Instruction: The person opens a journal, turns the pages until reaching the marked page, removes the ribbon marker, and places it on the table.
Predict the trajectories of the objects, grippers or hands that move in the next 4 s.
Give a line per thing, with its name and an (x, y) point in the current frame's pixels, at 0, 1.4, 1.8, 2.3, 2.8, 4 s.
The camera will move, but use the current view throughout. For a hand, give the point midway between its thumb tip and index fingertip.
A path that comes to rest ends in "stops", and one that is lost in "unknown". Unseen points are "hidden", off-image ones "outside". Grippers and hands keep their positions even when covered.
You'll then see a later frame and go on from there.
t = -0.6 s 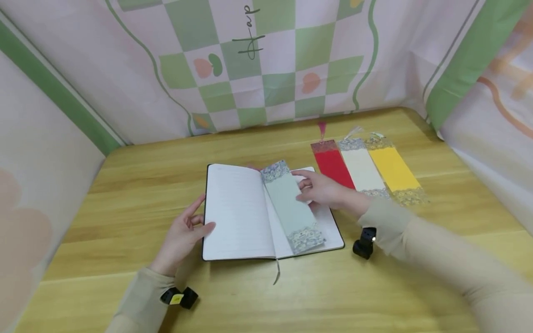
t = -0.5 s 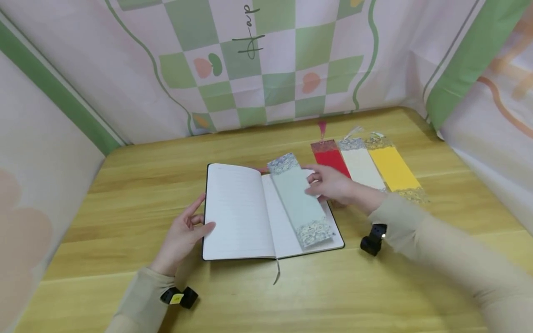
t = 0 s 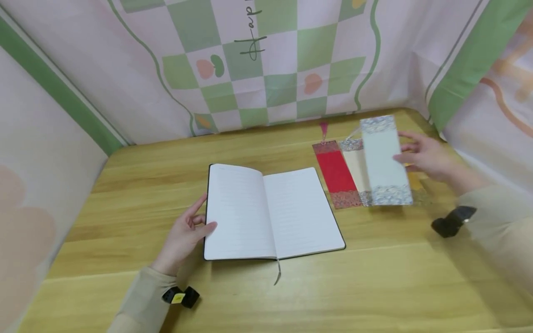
pale blue bookmark with patterned ends: (386, 161) (432, 169) stops
right hand: (405, 145) (447, 157) (442, 152) (360, 165) (290, 187) unknown

